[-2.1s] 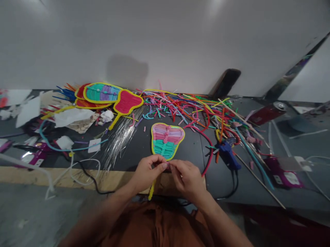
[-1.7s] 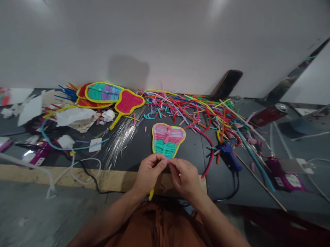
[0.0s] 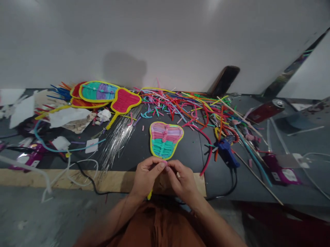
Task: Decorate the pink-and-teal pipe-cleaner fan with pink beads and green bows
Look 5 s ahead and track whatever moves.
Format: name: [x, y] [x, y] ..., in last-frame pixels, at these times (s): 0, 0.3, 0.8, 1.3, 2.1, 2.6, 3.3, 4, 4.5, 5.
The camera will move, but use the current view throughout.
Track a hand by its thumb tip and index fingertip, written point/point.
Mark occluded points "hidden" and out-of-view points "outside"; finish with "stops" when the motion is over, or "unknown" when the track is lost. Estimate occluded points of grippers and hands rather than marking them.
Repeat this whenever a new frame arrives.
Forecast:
left hand: [164, 163]/[165, 164] [163, 170]/[164, 174] [164, 161]/[165, 164] [164, 166]/[166, 168] [166, 162]/[167, 163] [167, 166]/[165, 168] [165, 171]/[164, 174] [165, 161]/[166, 163] [167, 170]/[166, 175] [164, 165]/[167, 171]
right hand: [168, 168]/[165, 167] [171, 169]/[168, 172] [168, 164]/[165, 165] [170, 165]/[168, 167] [172, 162]/[168, 160] [170, 166]/[165, 166] [167, 174]/[163, 171] [170, 167]/[162, 162] [170, 175]/[163, 167] [168, 169]/[164, 166]

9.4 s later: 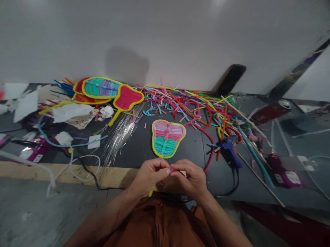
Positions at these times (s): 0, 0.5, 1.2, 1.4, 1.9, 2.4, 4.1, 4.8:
small pink bead: [172, 169] [172, 167] [171, 176] [173, 168] [169, 166] [171, 164] [164, 155] [165, 157]
blue hot glue gun: [230, 152] [230, 152] [230, 152] [230, 152] [230, 152] [230, 152] [205, 160] [195, 164]
left hand: [172, 170]/[170, 174] [172, 168]/[171, 169] [173, 176]/[169, 181] [173, 170]/[170, 175] [172, 169]/[169, 172] [173, 166]/[171, 168] [159, 155]/[161, 157] [161, 157]/[162, 160]
right hand: [172, 172]/[170, 169] [174, 168]/[171, 165] [170, 180]/[168, 177] [172, 171]/[170, 167] [173, 170]/[167, 163] [175, 170]/[171, 158] [200, 172]/[195, 177] [194, 176]/[190, 172]

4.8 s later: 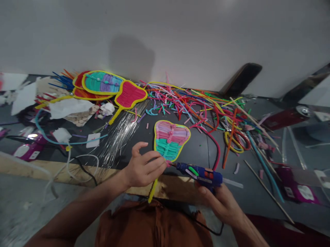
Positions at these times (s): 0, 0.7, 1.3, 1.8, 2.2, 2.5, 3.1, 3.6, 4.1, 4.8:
small pink bead: [168, 164] [166, 151] [167, 147] stops
blue hot glue gun: [203, 176] [218, 163] [220, 157] [221, 158] [222, 157] [221, 156] [221, 156] [220, 157] [232, 158] [218, 159]
left hand: [163, 164]/[164, 167] [163, 150]/[164, 152] [164, 145]/[162, 149] [163, 143]/[166, 142] [168, 145]/[170, 147] [168, 145]/[169, 147] [166, 144]/[169, 143] [167, 147]/[169, 148] [150, 142]/[151, 138] [138, 138]/[143, 137]
right hand: [199, 187]/[194, 182] [211, 169]/[206, 175] [213, 163]/[207, 168] [214, 164]/[207, 168] [215, 163]/[208, 168] [214, 163]/[208, 168] [214, 163]/[207, 167] [213, 164]/[207, 167] [223, 165]/[221, 155] [229, 146]/[223, 140]

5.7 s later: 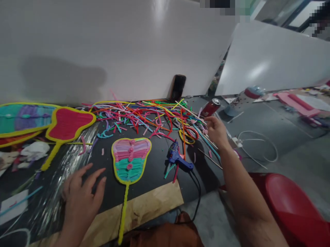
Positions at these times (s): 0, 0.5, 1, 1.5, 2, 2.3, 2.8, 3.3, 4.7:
short green pipe-cleaner piece: hidden hidden hidden [152, 138] [148, 155] [142, 151] [126, 160] [124, 163] [129, 168]
right hand: [209, 124]/[204, 121] [182, 128]/[179, 128] [144, 123]/[147, 126] [157, 137]/[161, 141] [150, 155]/[148, 156] [150, 154]/[147, 154] [135, 164]/[134, 162] [124, 166]/[129, 167] [135, 170]/[131, 171]

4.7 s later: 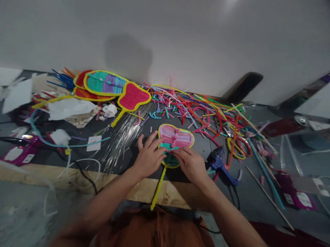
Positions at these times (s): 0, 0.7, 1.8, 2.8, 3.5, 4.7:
left hand: [164, 155]/[167, 152] [166, 158]/[169, 155] [168, 158]/[173, 154] [168, 156]/[171, 156] [171, 152]/[173, 152] [169, 152]/[172, 153]
right hand: [176, 154]/[172, 153] [179, 155]/[173, 152] [182, 156]/[175, 154] [179, 153]/[176, 152] [178, 158]/[175, 161] [181, 159]/[174, 161]

